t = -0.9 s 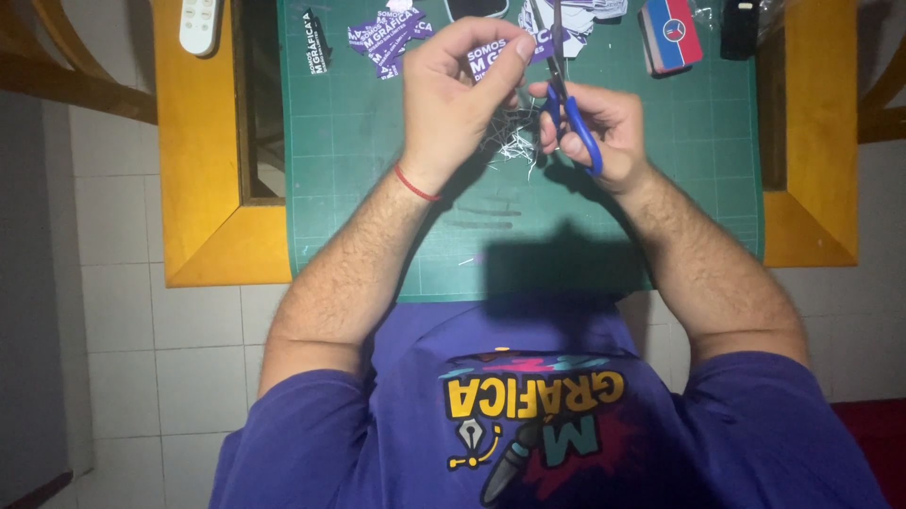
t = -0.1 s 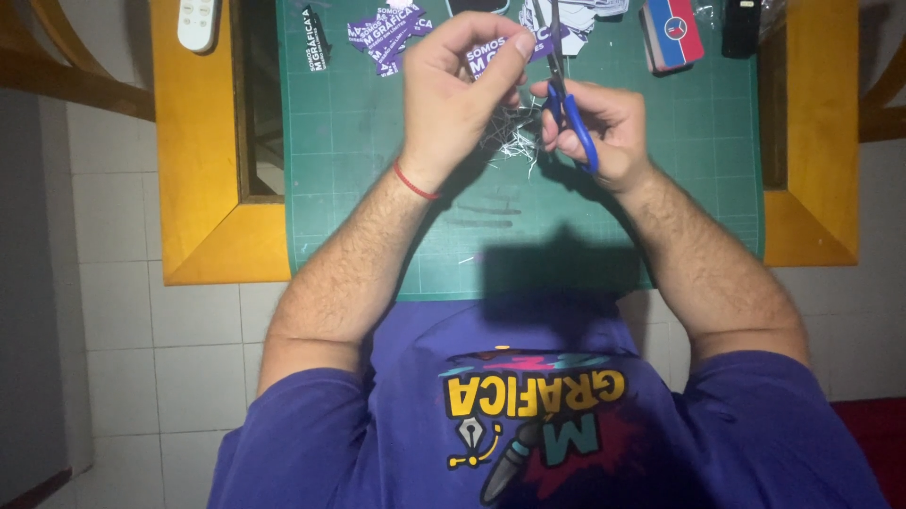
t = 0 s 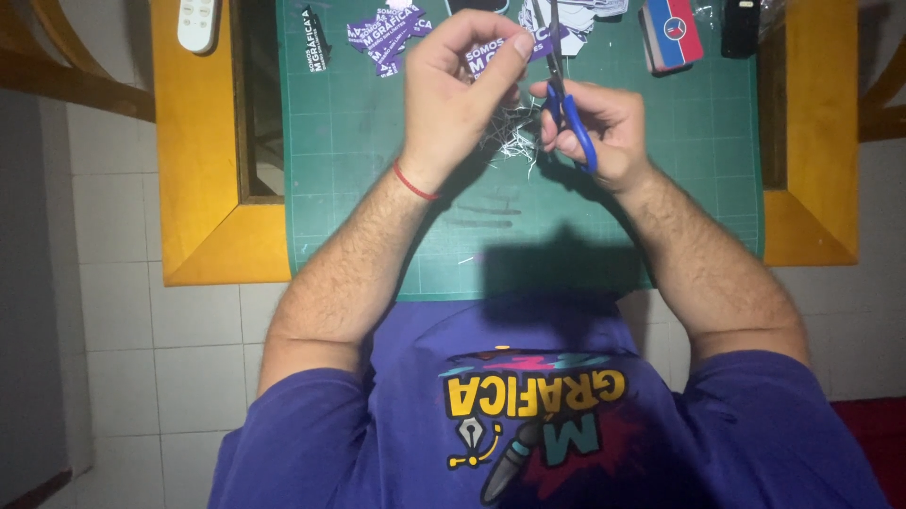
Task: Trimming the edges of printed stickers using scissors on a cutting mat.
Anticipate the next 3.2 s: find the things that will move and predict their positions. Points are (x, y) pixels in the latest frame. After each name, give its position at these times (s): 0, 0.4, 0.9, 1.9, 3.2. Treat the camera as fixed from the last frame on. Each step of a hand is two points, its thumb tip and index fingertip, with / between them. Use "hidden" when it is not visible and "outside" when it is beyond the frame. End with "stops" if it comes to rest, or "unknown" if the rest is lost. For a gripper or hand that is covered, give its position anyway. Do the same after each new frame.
purple printed sticker: (501, 51) (536, 62) (550, 82) (544, 78) (549, 88)
left hand: (525, 39)/(523, 39) (532, 41)/(528, 43) (540, 52)/(530, 58) (533, 48)/(523, 57) (541, 57)/(534, 66)
right hand: (556, 138)/(539, 88) (556, 141)/(538, 91) (560, 137)/(535, 110) (552, 134)/(537, 97) (554, 134)/(537, 105)

